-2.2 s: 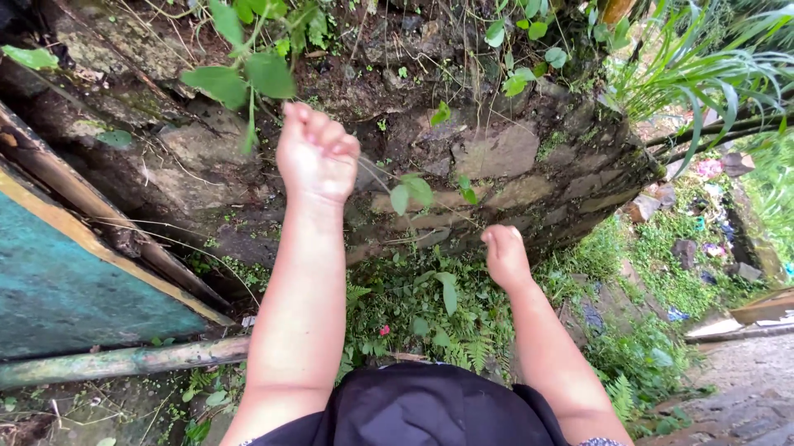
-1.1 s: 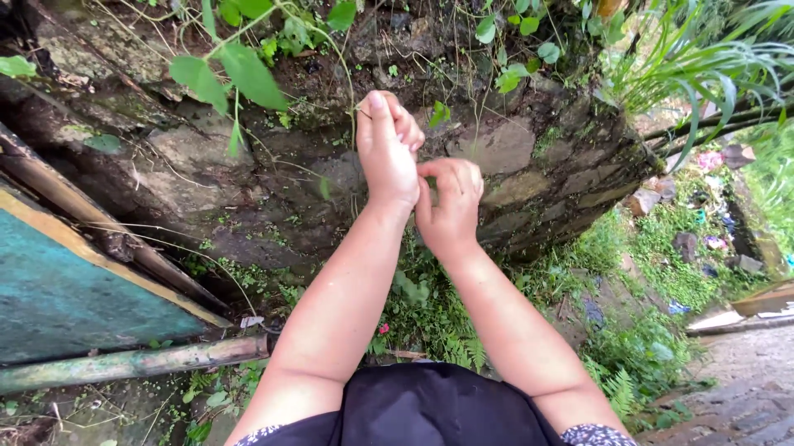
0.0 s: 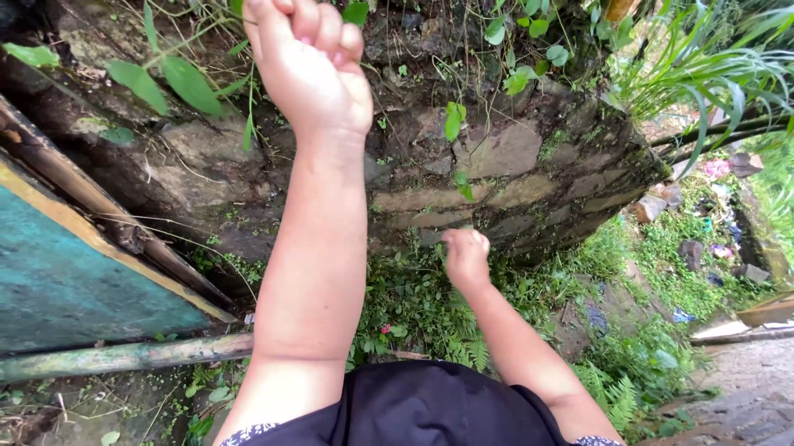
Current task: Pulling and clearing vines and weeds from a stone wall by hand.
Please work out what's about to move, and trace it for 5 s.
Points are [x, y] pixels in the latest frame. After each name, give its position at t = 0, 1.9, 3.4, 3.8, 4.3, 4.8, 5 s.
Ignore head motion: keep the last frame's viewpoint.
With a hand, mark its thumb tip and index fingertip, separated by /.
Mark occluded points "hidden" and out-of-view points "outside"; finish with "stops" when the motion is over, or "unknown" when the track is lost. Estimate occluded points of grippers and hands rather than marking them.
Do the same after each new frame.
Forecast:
trailing vine with broad oval leaves: [161, 72] hidden [324, 68] stops
left hand: outside/[295, 14] [304, 219]/[308, 208] [403, 61]/[384, 22] [414, 69]/[402, 38] outside outside outside
right hand: [450, 234]/[440, 236] [680, 154]/[675, 156] outside outside/[467, 34] outside outside outside

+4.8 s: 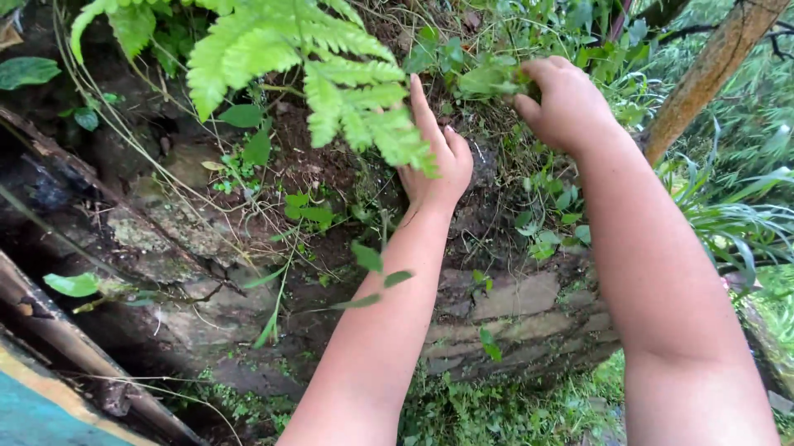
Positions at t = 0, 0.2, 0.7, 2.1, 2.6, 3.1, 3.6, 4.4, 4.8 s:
left hand: [448, 131]/[410, 82] [447, 131]/[414, 81] [441, 128]/[422, 73] [460, 164]/[462, 174] [438, 150]/[437, 158] [435, 153]/[436, 164] [439, 163]/[441, 170] [438, 170]/[440, 178] [443, 178]/[438, 191]
right hand: [507, 99]/[519, 77] [484, 124]/[511, 60] [618, 103]/[619, 93] [715, 73]/[692, 55] [554, 98]/[567, 80] [518, 85]/[522, 86] [522, 86]/[545, 91] [527, 75]/[546, 94] [548, 11]/[548, 19]

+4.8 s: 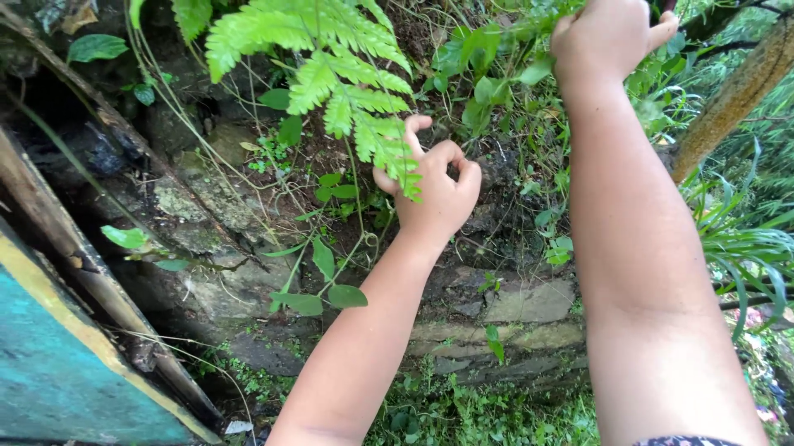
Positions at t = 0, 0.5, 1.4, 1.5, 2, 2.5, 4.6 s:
leafy weed sprig: hidden hidden [601, 20] outside [557, 180] hidden hidden
left hand: [467, 169]/[461, 181] [491, 193]/[483, 205] [484, 203]/[480, 216] [485, 202]/[483, 214] [445, 187]/[439, 190] [482, 223]/[481, 238] [421, 260]/[412, 279]
right hand: [580, 19]/[579, 27] [608, 26]/[629, 7] outside outside/[610, 9] [580, 174]/[577, 188] [678, 104]/[665, 84] [765, 106]/[757, 72]

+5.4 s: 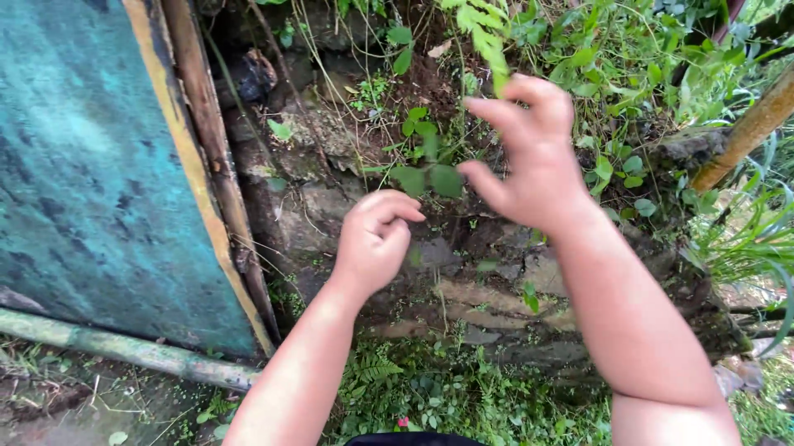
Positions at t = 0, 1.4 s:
left hand: [401, 226]/[422, 223] [367, 190]/[379, 173]
right hand: [474, 156]/[472, 108] [430, 183]/[433, 155]

